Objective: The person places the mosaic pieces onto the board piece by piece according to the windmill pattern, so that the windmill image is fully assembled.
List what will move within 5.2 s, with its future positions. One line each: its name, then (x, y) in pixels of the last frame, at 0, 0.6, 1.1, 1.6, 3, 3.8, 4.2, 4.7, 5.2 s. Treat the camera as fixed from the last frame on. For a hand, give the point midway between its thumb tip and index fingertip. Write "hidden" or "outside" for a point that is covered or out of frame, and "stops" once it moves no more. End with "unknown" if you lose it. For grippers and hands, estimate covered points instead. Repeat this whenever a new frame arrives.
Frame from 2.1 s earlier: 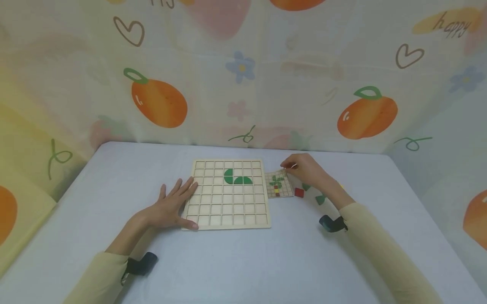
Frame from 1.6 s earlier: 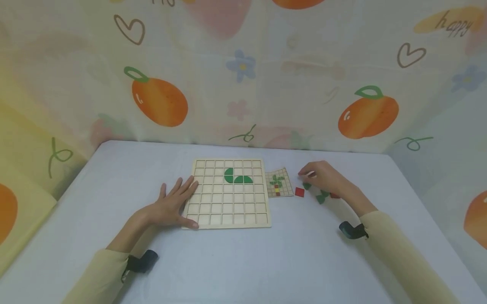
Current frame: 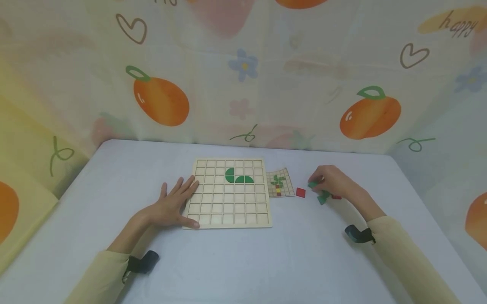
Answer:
green quarter-circle mosaic piece: (312, 184) (310, 173) (304, 172) (289, 172) (252, 182) (242, 188) (239, 188) stops
right hand: (305, 185) (305, 175) (299, 173) (284, 172) (246, 181) (236, 186) (235, 187) (235, 187) (247, 181)

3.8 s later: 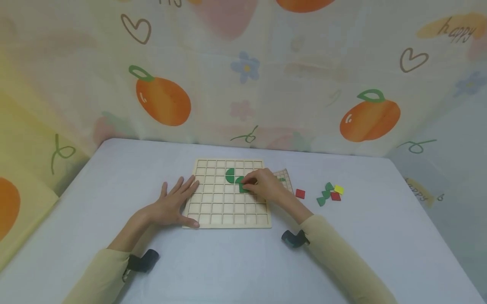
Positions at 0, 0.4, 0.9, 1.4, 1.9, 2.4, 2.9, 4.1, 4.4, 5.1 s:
green quarter-circle mosaic piece: (321, 201) (321, 201) (321, 201) (321, 201) (321, 201) (321, 201) (321, 201) (318, 201) (309, 192) (276, 194)
right hand: (237, 186) (235, 187) (235, 187) (247, 182) (267, 182) (289, 186) (306, 194) (312, 199) (304, 191) (270, 191)

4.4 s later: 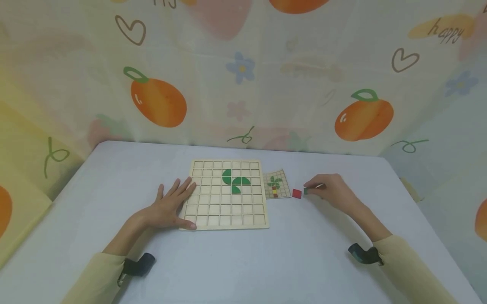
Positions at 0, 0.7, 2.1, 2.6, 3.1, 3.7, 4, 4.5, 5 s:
green quarter-circle mosaic piece: (306, 191) (273, 194) (235, 198) stops
right hand: (301, 190) (268, 191) (231, 195) (230, 195) (231, 194) (234, 192) (244, 186) (270, 183) (303, 182)

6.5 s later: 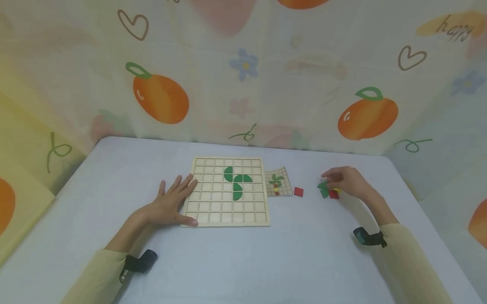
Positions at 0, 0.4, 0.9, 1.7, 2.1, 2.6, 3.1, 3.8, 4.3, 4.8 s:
green quarter-circle mosaic piece: (323, 185) (319, 184) (318, 180) (305, 173) (295, 172) (271, 178) (253, 181) (232, 184) (227, 186) (227, 187)
right hand: (319, 182) (316, 182) (312, 179) (301, 171) (290, 171) (267, 176) (250, 178) (228, 179) (224, 183) (224, 185)

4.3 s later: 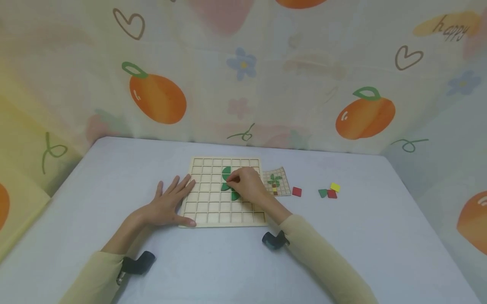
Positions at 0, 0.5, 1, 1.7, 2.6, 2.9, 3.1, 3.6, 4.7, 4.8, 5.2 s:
green quarter-circle mosaic piece: (323, 193) (323, 193) (323, 193) (323, 193) (323, 193) (323, 193) (323, 193) (322, 192) (318, 193) (317, 192) (308, 184)
right hand: (223, 183) (222, 185) (223, 182) (247, 180) (284, 180) (297, 182) (302, 184) (313, 192) (311, 192) (311, 193) (303, 187)

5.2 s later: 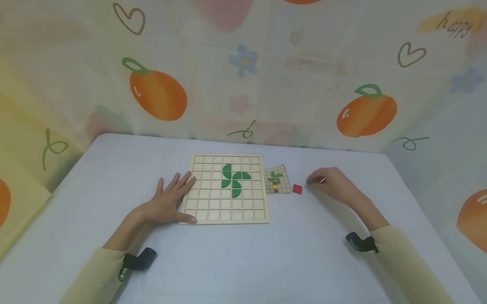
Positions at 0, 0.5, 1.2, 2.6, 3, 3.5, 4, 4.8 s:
green quarter-circle mosaic piece: (309, 182) (293, 179) (277, 176) (223, 177) (216, 180) stops
right hand: (304, 185) (288, 180) (272, 175) (218, 178) (209, 179) (208, 181) (211, 181) (222, 176)

